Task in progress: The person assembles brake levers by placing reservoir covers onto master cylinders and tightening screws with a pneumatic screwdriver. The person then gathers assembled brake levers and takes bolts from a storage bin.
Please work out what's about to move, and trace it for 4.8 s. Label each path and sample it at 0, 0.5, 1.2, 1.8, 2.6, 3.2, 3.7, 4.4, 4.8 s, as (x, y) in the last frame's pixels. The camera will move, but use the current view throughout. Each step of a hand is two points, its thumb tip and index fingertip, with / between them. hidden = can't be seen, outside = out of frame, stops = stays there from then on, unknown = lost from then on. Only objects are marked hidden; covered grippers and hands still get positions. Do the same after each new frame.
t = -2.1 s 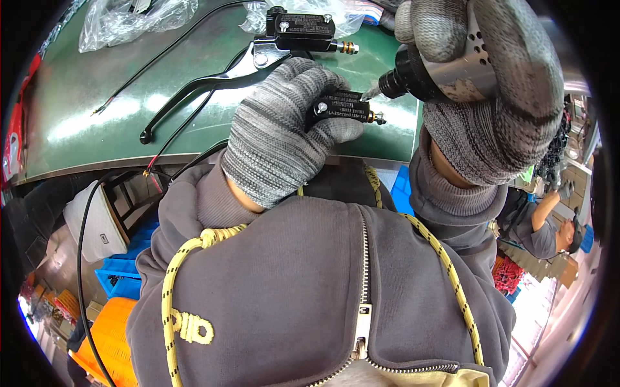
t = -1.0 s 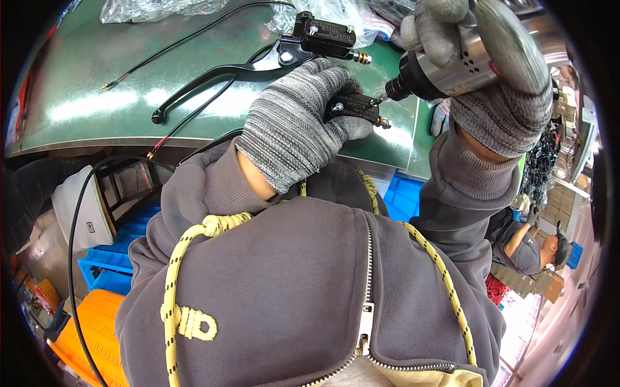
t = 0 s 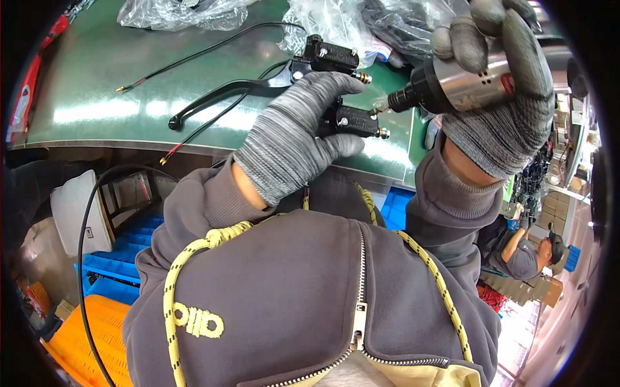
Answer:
silver pneumatic screwdriver: (480, 82) (453, 75) (447, 81) (453, 86) (443, 80) (431, 83) (419, 78) (501, 51) (502, 71)
black brake lever with master cylinder: (349, 121) (350, 124) (352, 122) (350, 122) (352, 120) (355, 121) (352, 120) (338, 136) (187, 45)
left hand: (352, 140)/(354, 94) (346, 134)/(342, 110) (354, 143)/(349, 95) (352, 136)/(347, 114) (353, 140)/(348, 95) (358, 139)/(350, 103) (353, 139)/(352, 96) (336, 157)/(332, 106) (155, 31)/(174, 21)
right hand: (524, 49)/outside (503, 47)/outside (491, 65)/outside (486, 64)/outside (465, 77)/outside (462, 81)/outside (463, 86)/outside (505, 31)/(486, 1) (496, 51)/(485, 32)

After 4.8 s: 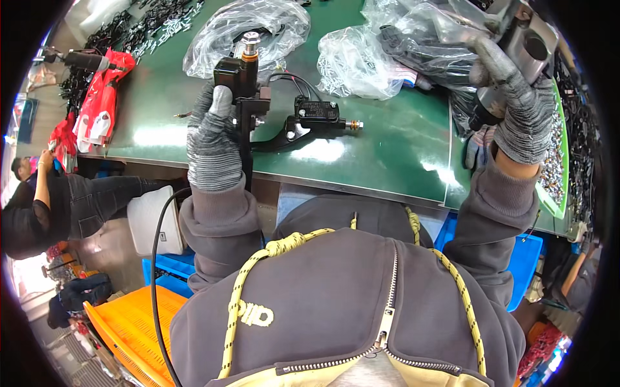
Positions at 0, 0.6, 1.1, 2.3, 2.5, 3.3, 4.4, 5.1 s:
silver pneumatic screwdriver: (513, 70) (475, 58) (484, 73) (420, 7) outside (359, 21) (347, 25) (357, 28)
black brake lever with master cylinder: (242, 97) (254, 131) (355, 165) (348, 143) stops
black brake lever with master cylinder: (312, 118) (312, 118) (312, 118) (326, 118) (327, 121) (337, 121) (336, 121) (330, 120)
left hand: (215, 90)/(230, 76) (246, 136)/(264, 111) (354, 187)/(361, 151) (343, 129)/(329, 100) (343, 131)/(330, 103) (347, 133)/(333, 105) (347, 132)/(332, 102) (335, 133)/(321, 103)
right hand: (498, 49)/(488, 31) (431, 51)/(453, 12) (448, 52)/(457, 43) outside unknown

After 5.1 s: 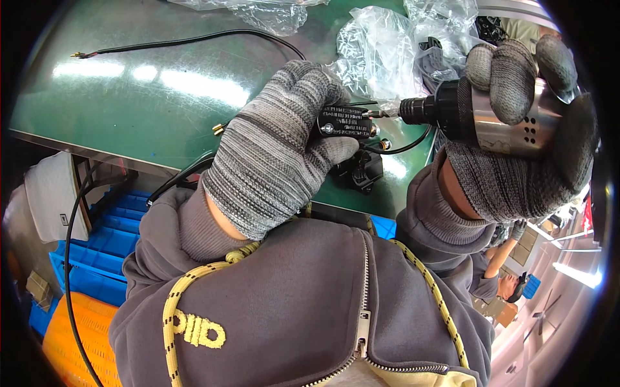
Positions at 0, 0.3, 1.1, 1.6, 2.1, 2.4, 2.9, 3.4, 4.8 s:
silver pneumatic screwdriver: (513, 120) (509, 120) (508, 127) (510, 129) (509, 132) (502, 131) (528, 149) (554, 142) (512, 138)
left hand: (338, 142)/(338, 98) (316, 141)/(327, 96) (318, 143)/(327, 96) (320, 145)/(331, 101) (320, 145)/(332, 104) (320, 144)/(333, 103) (322, 137)/(332, 96) (326, 132)/(332, 95) (339, 137)/(332, 94)

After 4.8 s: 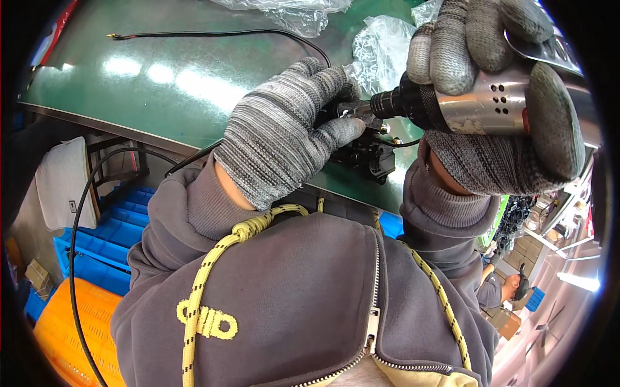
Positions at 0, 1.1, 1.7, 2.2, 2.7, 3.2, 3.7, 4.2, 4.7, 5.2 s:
silver pneumatic screwdriver: (494, 104) (495, 119) (489, 117) (478, 113) (471, 112) (473, 113) (464, 44) (468, 22) (451, 23) (442, 39)
black brake lever with master cylinder: (344, 114) (345, 112) (342, 106) (342, 107) (339, 108) (338, 107) (336, 99) (333, 92) stops
left hand: (352, 130)/(346, 91) (354, 134)/(351, 86) (358, 129)/(340, 64) (355, 127)/(347, 70) (357, 125)/(346, 72) (355, 124)/(343, 72) (337, 115)/(331, 60) (328, 108)/(330, 72) (337, 112)/(329, 68) (334, 113)/(326, 68)
right hand: (574, 185)/(555, 57) (545, 197)/(555, 77) (520, 163)/(525, 56) (530, 171)/(528, 69) (515, 179)/(512, 65) (528, 186)/(504, 66) (445, 43)/(400, 3) (439, 5)/outside (417, 18)/outside (403, 32)/outside

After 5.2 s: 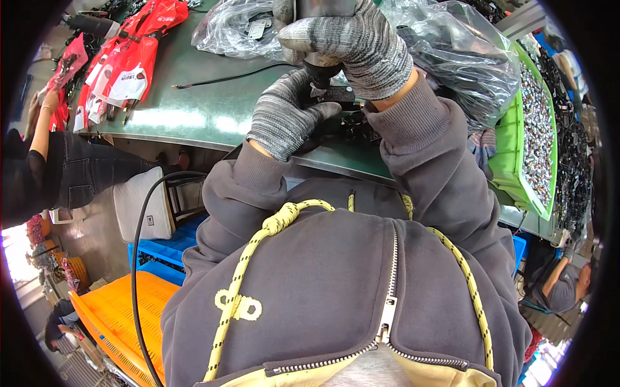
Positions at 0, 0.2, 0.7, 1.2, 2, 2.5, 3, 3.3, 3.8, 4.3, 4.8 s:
silver pneumatic screwdriver: (325, 19) (325, 20) (330, 12) (324, 6) outside (510, 55) (491, 62) (487, 58) (463, 27) outside outside
black brake lever with master cylinder: (356, 128) (356, 128) (356, 128) (356, 128) (356, 128) (356, 128) (358, 126) outside (182, 19) (185, 8) (185, 8)
black brake lever with master cylinder: (331, 95) (331, 93) (330, 92) (330, 100) (330, 98) (327, 103) (316, 97) outside (192, 15) outside outside
left hand: (335, 109)/(323, 79) (337, 107)/(323, 78) (337, 106)/(324, 80) (337, 114)/(326, 78) (335, 111)/(331, 82) (319, 153)/(295, 112) (316, 148)/(299, 110) (178, 9)/(164, 11) (172, 39)/(144, 36) outside (90, 37)/outside
right hand: (288, 34)/(278, 16) (290, 28)/(279, 7) (292, 25)/outside outside outside (481, 72)/(496, 48) (460, 94)/(492, 74) (458, 90)/(488, 70) (448, 86)/(476, 56) (529, 71)/(525, 50) outside

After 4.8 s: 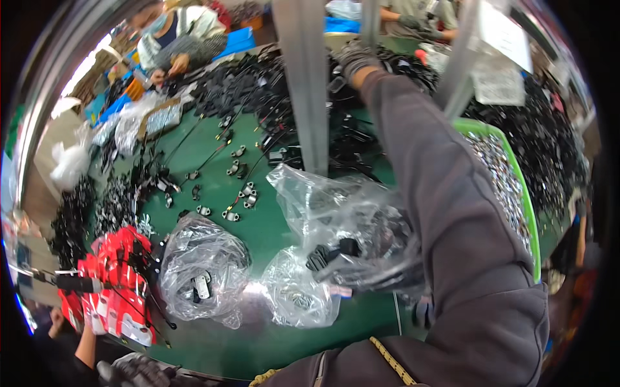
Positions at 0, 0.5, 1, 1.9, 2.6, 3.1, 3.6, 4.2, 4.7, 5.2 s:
silver pneumatic screwdriver: (121, 375) (133, 370) outside (127, 386) (157, 369) (258, 307) (371, 323) stops
bunch of black brake levers: hidden (337, 82) (349, 94) (345, 90) (465, 105) (515, 270) (443, 323) (386, 294) (304, 303) (257, 325)
left hand: outside/(122, 365) outside/(119, 358) outside/(126, 379) outside/(140, 371) (155, 376)/(142, 296) (248, 318)/(241, 267) (436, 340)/(440, 309) (364, 315)/(376, 287) (333, 337)/(333, 296) (276, 358)/(297, 322)
right hand: (344, 65)/(333, 51) (346, 75)/(334, 69) (333, 80)/(348, 80) (343, 110)/(342, 95) (447, 137)/(449, 151) (477, 322)/(472, 317) (406, 356)/(407, 339) (368, 332)/(373, 314) (328, 356)/(337, 314) (497, 251)/(495, 239)

